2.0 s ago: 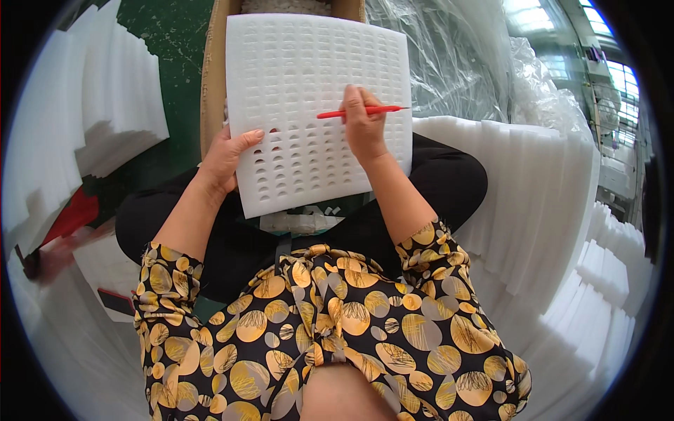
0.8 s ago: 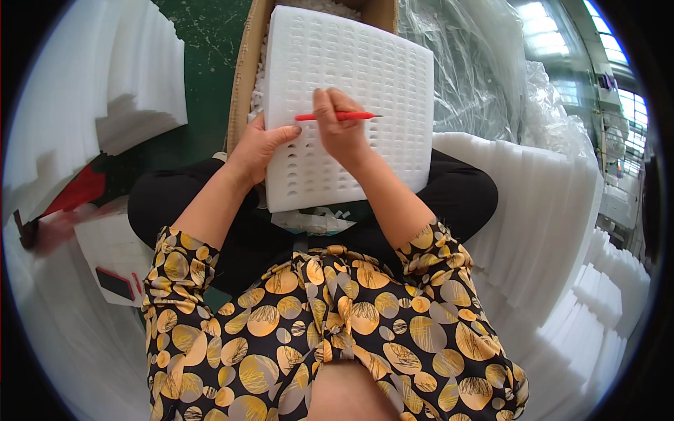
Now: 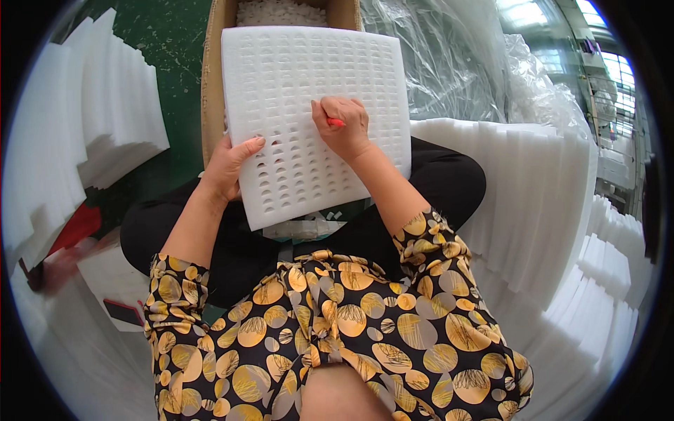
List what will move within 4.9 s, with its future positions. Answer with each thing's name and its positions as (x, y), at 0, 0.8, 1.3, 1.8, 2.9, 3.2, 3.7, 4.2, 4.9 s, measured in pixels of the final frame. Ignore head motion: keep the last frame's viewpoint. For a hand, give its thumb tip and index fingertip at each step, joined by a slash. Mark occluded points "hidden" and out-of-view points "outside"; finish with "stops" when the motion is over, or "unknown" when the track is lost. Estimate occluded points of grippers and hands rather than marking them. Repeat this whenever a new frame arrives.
white perforated foam sheet: (316, 122) (317, 122) (317, 122) (314, 124) (316, 125) (318, 122) (318, 121) (317, 127) (297, 90)
red pen: (335, 122) (314, 123) (313, 118) (352, 109) (313, 114) (301, 113) (280, 115) (364, 103) (435, 117)
left hand: (260, 145)/(261, 139) (266, 146)/(266, 135) (264, 146)/(262, 129) (257, 146)/(258, 138) (262, 145)/(261, 134) (265, 148)/(264, 131) (264, 145)/(263, 128) (258, 132)/(260, 125) (204, 114)/(223, 103)
right hand: (333, 100)/(341, 121) (299, 104)/(312, 123) (281, 105)/(295, 123) (333, 90)/(334, 112) (300, 95)/(311, 115) (290, 95)/(301, 115) (270, 98)/(280, 116) (345, 85)/(343, 104) (442, 93)/(426, 87)

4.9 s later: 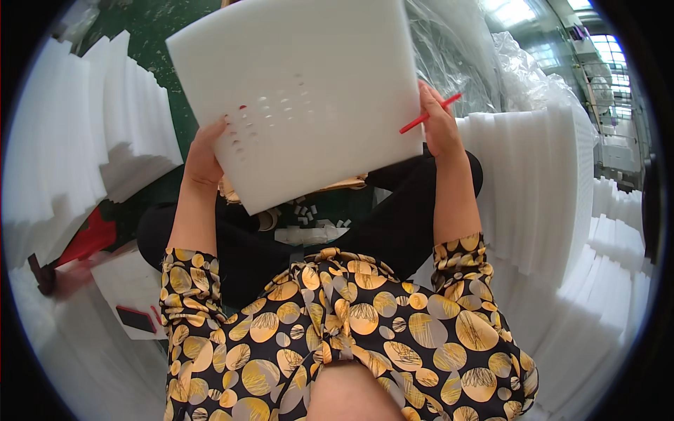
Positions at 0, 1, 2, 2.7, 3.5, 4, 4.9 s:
white perforated foam sheet: (300, 97) (278, 84) (429, 50) (295, 108) (308, 103) stops
red pen: (430, 114) (376, 130) (390, 123) (394, 124) (399, 126) (404, 123) (399, 117)
smartphone in red case: (136, 319) (136, 319) (136, 319) (125, 298) (124, 276) (120, 275) (128, 273)
left hand: (217, 122)/(234, 113) (234, 114)/(260, 86) (171, 218)/(161, 215) (140, 248)/(139, 254) (135, 269)/(122, 283) (132, 267)/(120, 281) (117, 281)/(127, 274)
right hand: (433, 90)/(419, 86) (372, 103)/(355, 108) (400, 108)/(382, 102) (386, 104)/(375, 109) (392, 102)/(377, 107) (393, 102)/(378, 108) (390, 98)/(375, 103)

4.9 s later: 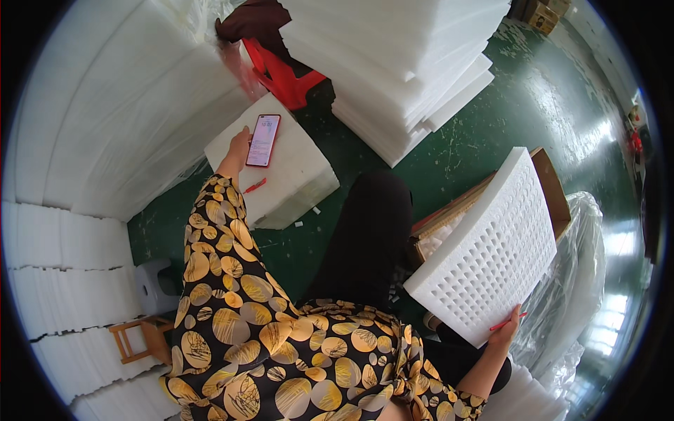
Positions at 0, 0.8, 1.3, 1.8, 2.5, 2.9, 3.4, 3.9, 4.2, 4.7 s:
white perforated foam sheet: (488, 250) (491, 261) (481, 267) (480, 269) (484, 274) (490, 286) stops
red pen: (508, 321) (516, 334) (509, 332) (498, 330) (523, 313) (502, 312) (498, 311) (511, 307) (508, 297) (520, 298)
smartphone in red case: (263, 140) (258, 138) (276, 143) (309, 154) stops
left hand: (245, 127)/(255, 136) (266, 139)/(243, 129) (303, 132)/(291, 114) (473, 223)/(462, 212) (482, 230)/(479, 222) (487, 245)/(483, 240) (478, 249)/(473, 241) stops
right hand: (519, 306)/(508, 297) (527, 319)/(519, 314) (520, 315)/(511, 313) (509, 315)/(500, 313) (538, 303)/(519, 300) (514, 292)/(502, 306) (515, 293)/(502, 306) (517, 290)/(507, 302) (523, 287)/(510, 298) (518, 276)/(507, 288)

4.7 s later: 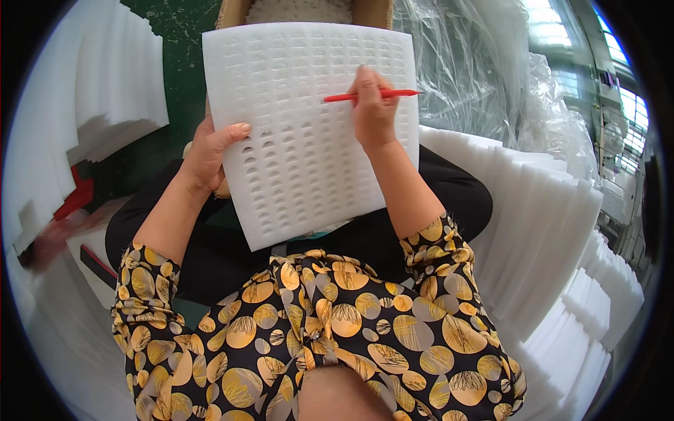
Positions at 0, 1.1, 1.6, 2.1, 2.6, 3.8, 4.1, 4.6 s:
red pen: (372, 96) (313, 101) (351, 97) (339, 118) (339, 111) (323, 114) (336, 106) (384, 95)
left hand: (248, 128)/(251, 112) (258, 133)/(262, 107) (256, 138)/(261, 105) (257, 141)/(261, 108) (256, 138)/(259, 107) (249, 105)/(267, 104) (242, 109)/(256, 108) (252, 114)/(255, 108)
right hand: (339, 77)/(342, 102) (287, 83)/(300, 108) (333, 73)/(328, 101) (324, 90)/(328, 113) (318, 92)/(326, 115) (293, 91)/(303, 116) (316, 88)/(316, 110) (379, 69)/(367, 92)

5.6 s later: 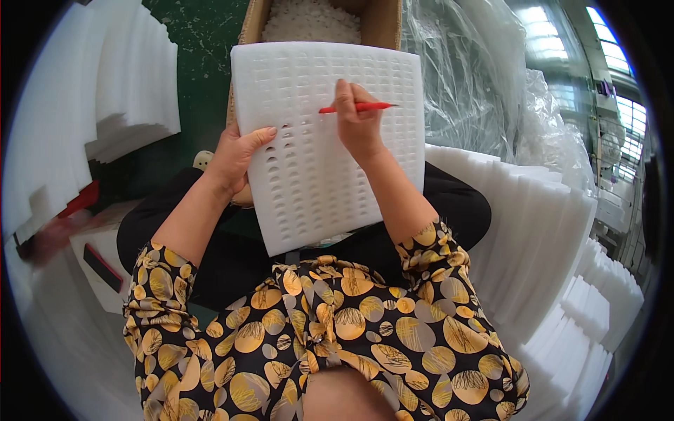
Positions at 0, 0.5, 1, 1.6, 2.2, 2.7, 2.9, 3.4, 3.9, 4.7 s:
red pen: (357, 107) (331, 115) (296, 115) (359, 104) (369, 98) (327, 101) (341, 101) (293, 108) (393, 97) (350, 89)
right hand: (337, 88)/(345, 114) (310, 91)/(319, 116) (284, 95)/(291, 115) (367, 81)/(365, 103) (353, 77)/(356, 102) (314, 85)/(321, 108) (315, 80)/(321, 106) (277, 90)/(288, 110) (382, 75)/(373, 91) (340, 66)/(341, 91)

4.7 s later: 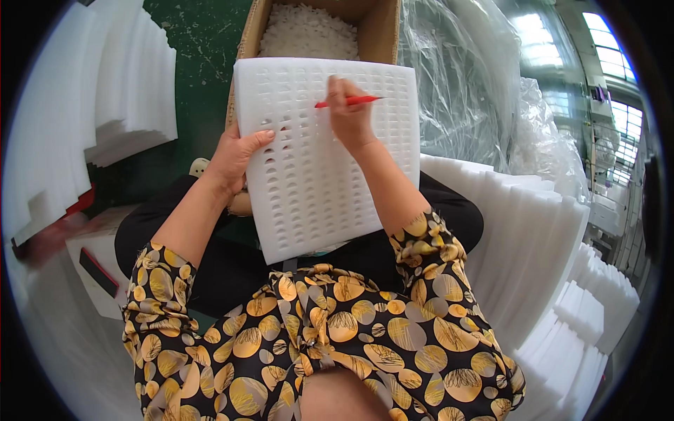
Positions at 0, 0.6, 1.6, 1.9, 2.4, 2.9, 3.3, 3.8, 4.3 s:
white perforated foam sheet: (327, 154) (327, 152) (324, 155) (324, 155) (324, 154) (320, 143) (342, 115) (379, 43) (285, 70)
red pen: (349, 101) (344, 102) (386, 101) (361, 90) (365, 90) (428, 91) (416, 30) (410, 135) (346, 160)
left hand: (269, 138)/(269, 126) (274, 136)/(275, 122) (264, 127)/(265, 118) (265, 128)/(264, 113) (265, 130)/(264, 115) (256, 107)/(260, 89) (248, 83)/(239, 49) (281, 167)/(272, 146) (266, 127)/(270, 119)
right hand: (339, 79)/(339, 103) (317, 81)/(322, 108) (386, 80)/(375, 99) (356, 76)/(354, 97) (333, 74)/(333, 96) (414, 61)/(403, 59) (409, 41)/(405, 31) (414, 111)/(409, 100) (327, 164)/(324, 151)

